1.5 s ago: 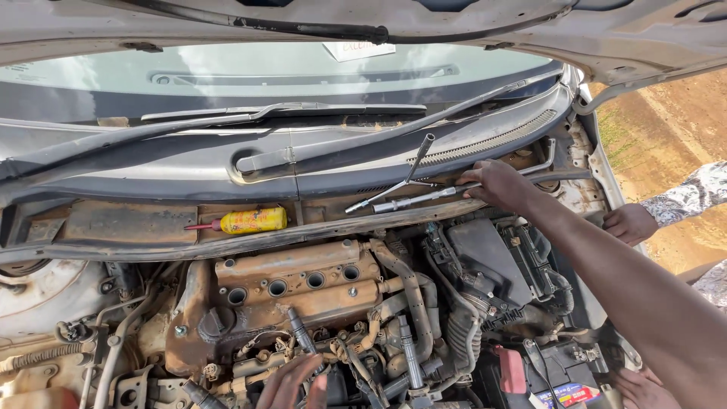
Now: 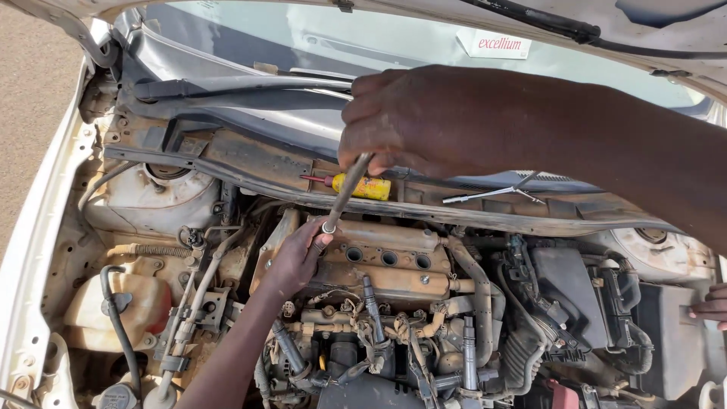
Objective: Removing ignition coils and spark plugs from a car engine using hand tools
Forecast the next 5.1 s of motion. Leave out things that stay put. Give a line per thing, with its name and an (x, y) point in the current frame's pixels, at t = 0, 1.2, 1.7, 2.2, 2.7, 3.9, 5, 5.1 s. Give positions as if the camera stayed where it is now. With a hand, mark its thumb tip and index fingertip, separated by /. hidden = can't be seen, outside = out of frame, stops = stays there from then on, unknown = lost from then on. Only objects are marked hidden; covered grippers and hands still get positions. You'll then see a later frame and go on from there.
L-shaped metal socket wrench: (351, 182) (312, 176) (317, 178) (319, 191) (336, 172) (313, 175) (321, 173) (312, 187)
left hand: (327, 236)/(336, 218) (326, 218)/(319, 219) (333, 213)/(324, 216) (329, 218)/(315, 205) (330, 220)/(325, 219) (326, 219)/(313, 206) (326, 224)/(324, 225) (322, 224)/(318, 210)
right hand: (369, 170)/(347, 169) (340, 166)/(331, 134) (250, 131)/(270, 141) (309, 165)/(296, 149) (365, 107)/(354, 96) (315, 178)/(300, 143) (338, 149)/(323, 116) (272, 174)/(257, 139)

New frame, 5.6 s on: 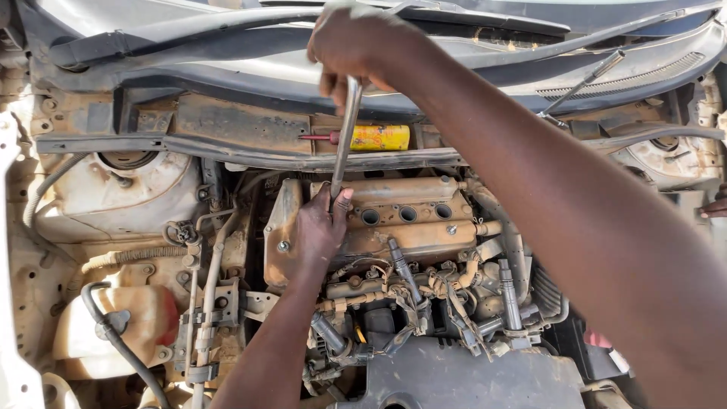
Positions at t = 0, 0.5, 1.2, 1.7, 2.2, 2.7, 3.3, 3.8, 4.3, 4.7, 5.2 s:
L-shaped metal socket wrench: (346, 134) (331, 161) (352, 137) (338, 150) (337, 149) (356, 127) (354, 129) (355, 137) (354, 133) (345, 172) (329, 163)
left hand: (346, 194)/(332, 189) (345, 192)/(324, 181) (343, 198)/(338, 191) (346, 189)/(333, 190) (344, 188)/(333, 187) (343, 196)/(331, 187) (348, 191)/(342, 194) (353, 197)/(345, 205) (351, 192)/(340, 189) (352, 193)/(340, 192) (347, 196)/(340, 181)
right hand: (323, 57)/(310, 64) (294, 81)/(262, 67) (349, 36)/(334, 50) (370, 113)/(365, 82) (260, 90)/(268, 109) (352, 22)/(353, 41) (348, 42)/(335, 39) unknown

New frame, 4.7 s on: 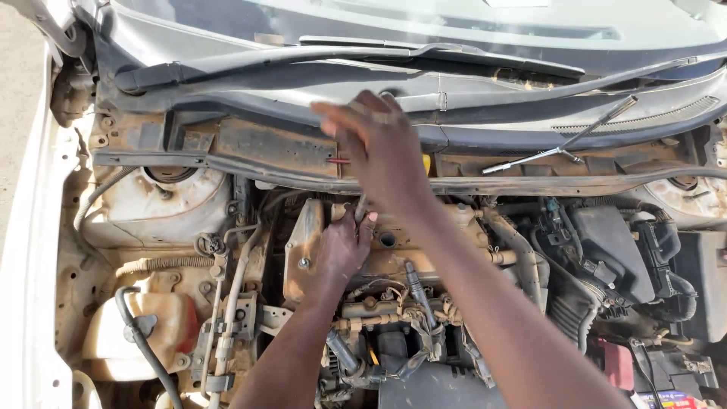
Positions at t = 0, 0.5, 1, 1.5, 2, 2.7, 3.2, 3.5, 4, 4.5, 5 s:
L-shaped metal socket wrench: (365, 195) (352, 186) (380, 167) (364, 170) (360, 175) (349, 182) (369, 152) (374, 167) (363, 136) (479, 106) (452, 145)
left hand: (369, 215)/(357, 214) (365, 217)/(358, 203) (373, 210)/(363, 203) (376, 172)/(369, 180) (370, 176)/(371, 160) (354, 172)/(365, 164) (368, 179)/(381, 163) (387, 169)/(378, 197) (384, 163)/(361, 178) (504, 96)/(513, 140) (461, 136)/(459, 164)
right hand: (342, 127)/(317, 101) (329, 176)/(313, 138) (442, 102)/(414, 95) (353, 171)/(344, 140) (362, 170)/(345, 115) (338, 155)/(320, 118) (357, 85)/(359, 92) (344, 97)/(335, 111) (360, 76)/(355, 71) (463, 5)/(464, 4) (410, 108)/(372, 98)

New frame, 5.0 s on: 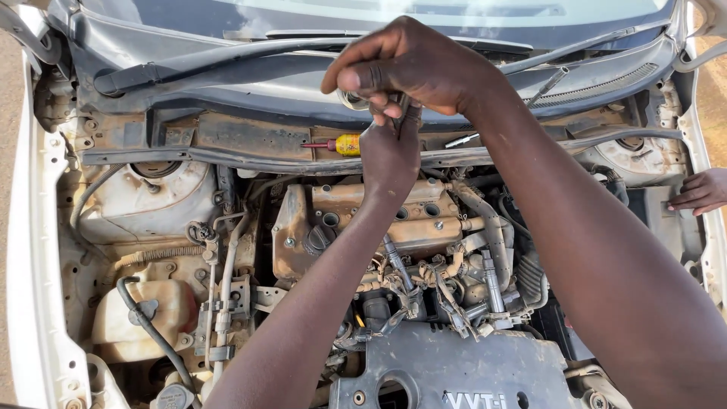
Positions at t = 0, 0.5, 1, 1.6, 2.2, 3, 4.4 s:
L-shaped metal socket wrench: (400, 117) (386, 119) (398, 115) (397, 121) (397, 132) hidden (389, 135)
left hand: (412, 110)/(414, 136) (391, 133)/(388, 134) (408, 143)/(400, 127) (404, 132)/(405, 136) (401, 150)/(399, 134) (398, 148)/(398, 148) (389, 146)/(401, 149)
right hand: (350, 87)/(325, 82) (338, 49)/(326, 69) (420, 54)/(404, 60) (410, 66)/(389, 59) (443, 69)/(427, 56) (350, 93)/(361, 109) (370, 124)/(370, 86)

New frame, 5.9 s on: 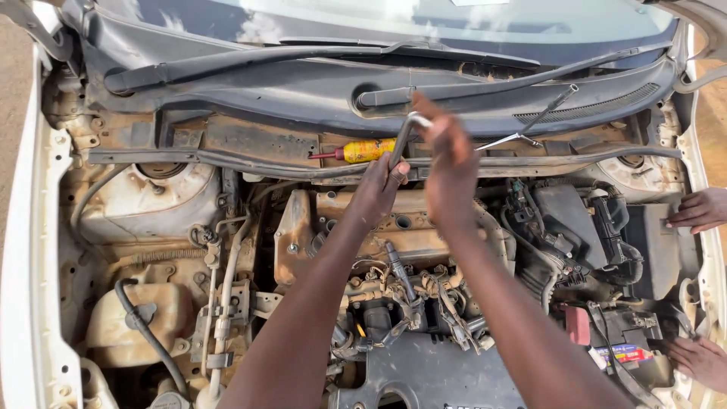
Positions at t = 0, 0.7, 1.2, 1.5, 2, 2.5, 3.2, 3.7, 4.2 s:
left hand: (406, 165)/(407, 174) (396, 169)/(399, 156) (402, 163)/(403, 167) (399, 163)/(399, 177) (398, 161)/(400, 172) (397, 169)/(395, 186) (399, 176)/(404, 164) (403, 179)/(401, 185) (401, 174)/(407, 176)
right hand: (441, 125)/(420, 144) (373, 106)/(360, 96) (381, 123)/(379, 103) (416, 103)/(399, 96) (421, 108)/(400, 103) (408, 88)/(397, 98) (388, 153)/(375, 100) (406, 88)/(384, 88) (402, 167)/(392, 156)

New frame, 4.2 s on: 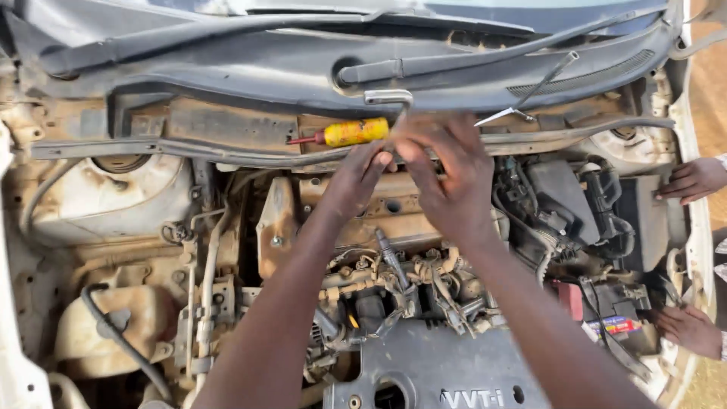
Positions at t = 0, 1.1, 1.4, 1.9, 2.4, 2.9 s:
L-shaped metal socket wrench: (390, 139) (380, 135) (375, 173) (377, 167) (427, 138) (484, 115)
left hand: (391, 157)/(397, 159) (376, 151)/(389, 144) (371, 148)/(379, 135) (378, 148)/(386, 156) (428, 129)/(427, 129) (478, 130)/(477, 123)
right hand: (394, 152)/(382, 139) (377, 60)/(359, 100) (385, 47)/(361, 91) (381, 127)/(373, 105) (429, 85)/(430, 54) (525, 95)/(503, 59)

